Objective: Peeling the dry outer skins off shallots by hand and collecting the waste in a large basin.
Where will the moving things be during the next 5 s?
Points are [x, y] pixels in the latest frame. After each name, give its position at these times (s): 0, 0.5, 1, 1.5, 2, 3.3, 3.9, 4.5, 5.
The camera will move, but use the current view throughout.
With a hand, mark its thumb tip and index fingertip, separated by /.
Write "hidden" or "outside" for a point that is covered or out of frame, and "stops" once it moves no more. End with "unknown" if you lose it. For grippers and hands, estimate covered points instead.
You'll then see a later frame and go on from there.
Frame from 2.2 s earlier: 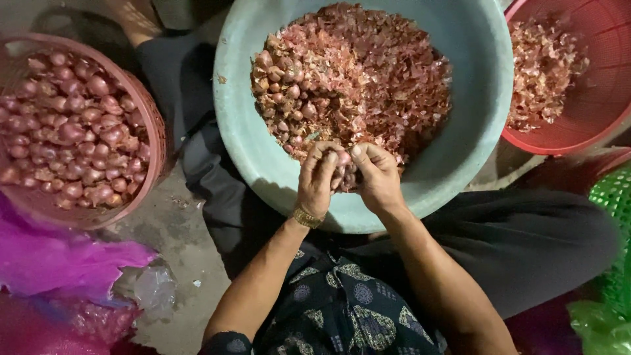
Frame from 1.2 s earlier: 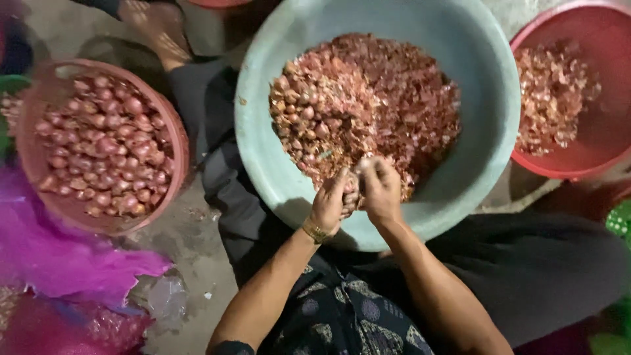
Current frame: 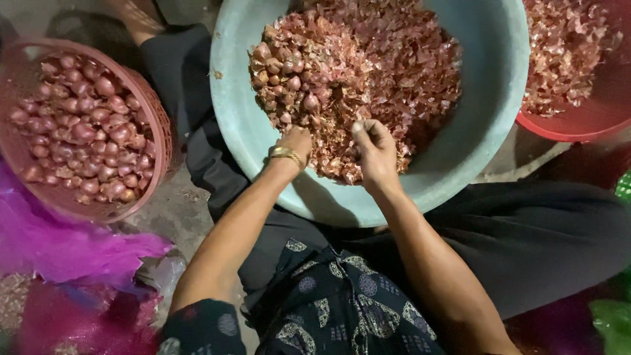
handful of small shallots: [298, 143] [330, 157] [321, 150] [335, 152] [328, 147] [316, 132] [327, 121] hidden hidden
left hand: [310, 146]/[303, 147] [327, 136]/[333, 113] [327, 152]/[323, 122] [336, 154]/[336, 128] [309, 127]/[316, 140] [324, 119]/[326, 110] [302, 126]/[302, 96] [288, 125]/[292, 126] [239, 122]/[242, 121]
right hand: [355, 125]/[353, 130] [335, 135]/[328, 140] [333, 140]/[325, 137] [347, 136]/[335, 146] [326, 154]/[325, 133] [270, 129]/[280, 106] [342, 107]/[330, 124] [320, 37]/[300, 31] [311, 113]/[309, 91]

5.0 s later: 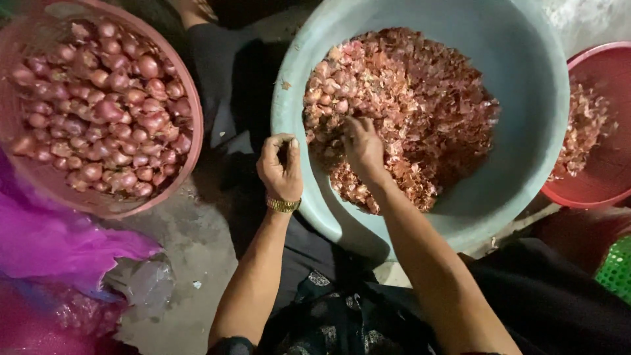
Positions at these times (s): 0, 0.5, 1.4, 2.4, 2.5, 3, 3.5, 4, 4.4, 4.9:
handful of reddish shallots: hidden [342, 150] [359, 166] [348, 170] [346, 170] [349, 168] hidden hidden hidden hidden
left hand: [294, 137]/[295, 136] [342, 150]/[341, 136] [356, 160]/[354, 142] [346, 140]/[351, 160] [342, 143]/[347, 161] [363, 169]/[357, 155] [230, 134]/[241, 145] [89, 155]/[92, 148] [59, 171]/[75, 170] [135, 148]/[106, 138]
right hand: [341, 137]/[345, 116] [355, 133]/[347, 147] [366, 149]/[350, 149] [354, 157]/[350, 166] [355, 152]/[351, 166] [356, 158]/[357, 155] [350, 176]/[359, 164] [345, 152]/[348, 150] [357, 144]/[354, 160] [361, 154]/[361, 146]

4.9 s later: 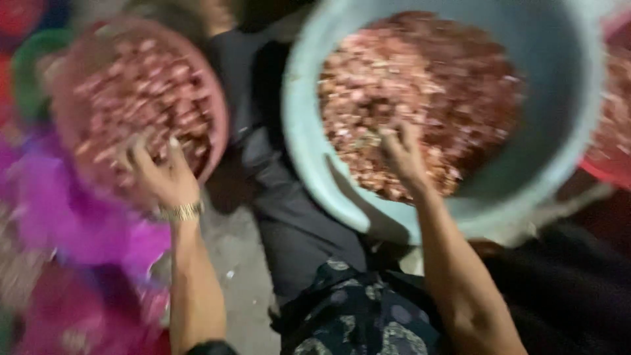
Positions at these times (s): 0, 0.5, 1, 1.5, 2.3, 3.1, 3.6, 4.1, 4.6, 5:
handful of pink shallots: hidden [395, 144] [369, 162] [333, 142] [324, 145] [325, 147] [321, 110] [373, 117] [363, 149] [359, 142]
left hand: [175, 139]/[151, 131] [395, 147]/[397, 125] [368, 129]/[375, 141] [352, 129]/[354, 135] [340, 138]/[340, 135] [340, 140]/[341, 140] [332, 97]/[334, 90] [388, 108]/[380, 81] [359, 128]/[373, 131] [358, 119]/[350, 120]
right hand: [382, 135]/[382, 128] [403, 130]/[395, 142] [370, 144]/[369, 140] [403, 134]/[409, 131] [341, 150]/[343, 141] [354, 142]/[352, 137] [342, 160]/[347, 151] [387, 120]/[395, 127] [395, 123]/[388, 123] [365, 138]/[365, 127]

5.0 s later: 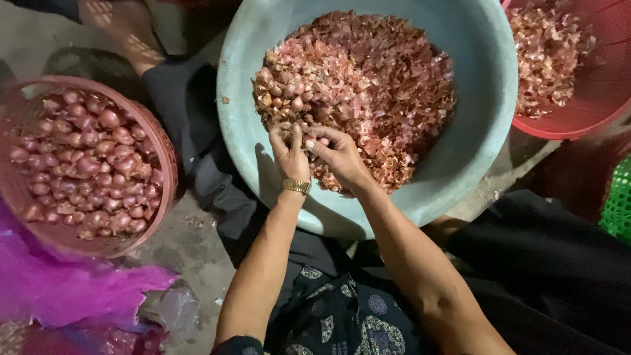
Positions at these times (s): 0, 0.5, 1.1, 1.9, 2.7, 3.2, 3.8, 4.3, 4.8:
handful of pink shallots: [304, 144] [317, 156] [326, 141] [312, 153] [315, 149] [320, 127] [327, 133] [313, 144] [315, 141]
left hand: [297, 122]/[293, 124] [312, 134]/[301, 108] [332, 138]/[330, 125] [305, 127]/[316, 126] [329, 132]/[323, 118] [326, 107]/[329, 117] [331, 134]/[331, 112] [303, 128]/[316, 134] [311, 132]/[319, 141]
right hand: [305, 138]/[304, 128] [351, 114]/[343, 132] [335, 116]/[325, 131] [337, 117]/[336, 119] [352, 87]/[352, 91] [349, 95]/[346, 99] [334, 118]/[325, 131] [312, 132]/[305, 132] [316, 140]/[320, 148]

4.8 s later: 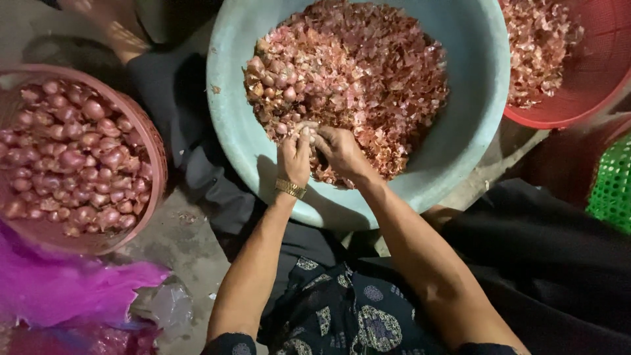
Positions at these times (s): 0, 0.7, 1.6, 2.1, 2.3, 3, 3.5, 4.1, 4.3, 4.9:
handful of pink shallots: [310, 138] [271, 152] [266, 146] [281, 132] [213, 9] hidden hidden hidden hidden hidden
small red shallot: hidden hidden hidden hidden hidden [316, 118] [329, 131] [344, 137] [350, 145] [347, 136]
left hand: [307, 129]/[314, 138] [281, 142]/[280, 139] [281, 136]/[280, 138] [289, 125]/[279, 139] [253, 19]/outside [307, 109]/[317, 108] [326, 123]/[334, 121] [338, 125]/[343, 112] [349, 130]/[356, 129] [347, 128]/[344, 121]
right hand: [311, 137]/[315, 145] [336, 187]/[335, 172] [327, 124]/[332, 128] [333, 129]/[337, 130] [332, 133]/[330, 133] [328, 110]/[328, 128] [331, 126]/[334, 144] [344, 132]/[347, 143] [359, 124]/[358, 143] [364, 132]/[354, 134]

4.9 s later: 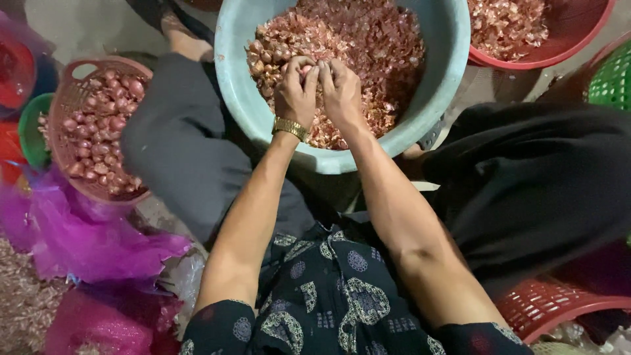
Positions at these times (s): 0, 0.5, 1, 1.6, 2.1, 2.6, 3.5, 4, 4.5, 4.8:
small red shallot: hidden hidden hidden hidden hidden hidden [300, 92] [295, 84] [290, 79] [297, 75]
left hand: [312, 67]/[310, 61] [315, 66]/[316, 58] [295, 65]/[295, 76] [287, 78]/[281, 73] [291, 116]/[287, 110] [282, 119]/[278, 121] [292, 102]/[296, 95] [286, 78]/[296, 83] [283, 71]/[298, 69] [290, 72]/[296, 62]
right hand: [324, 64]/[318, 70] [318, 69]/[316, 80] [309, 90]/[313, 81] [314, 119]/[312, 107] [303, 109]/[302, 102] [307, 105]/[310, 96] [301, 86]/[302, 80] [304, 77]/[305, 77] [286, 74]/[284, 65] [296, 72]/[294, 65]

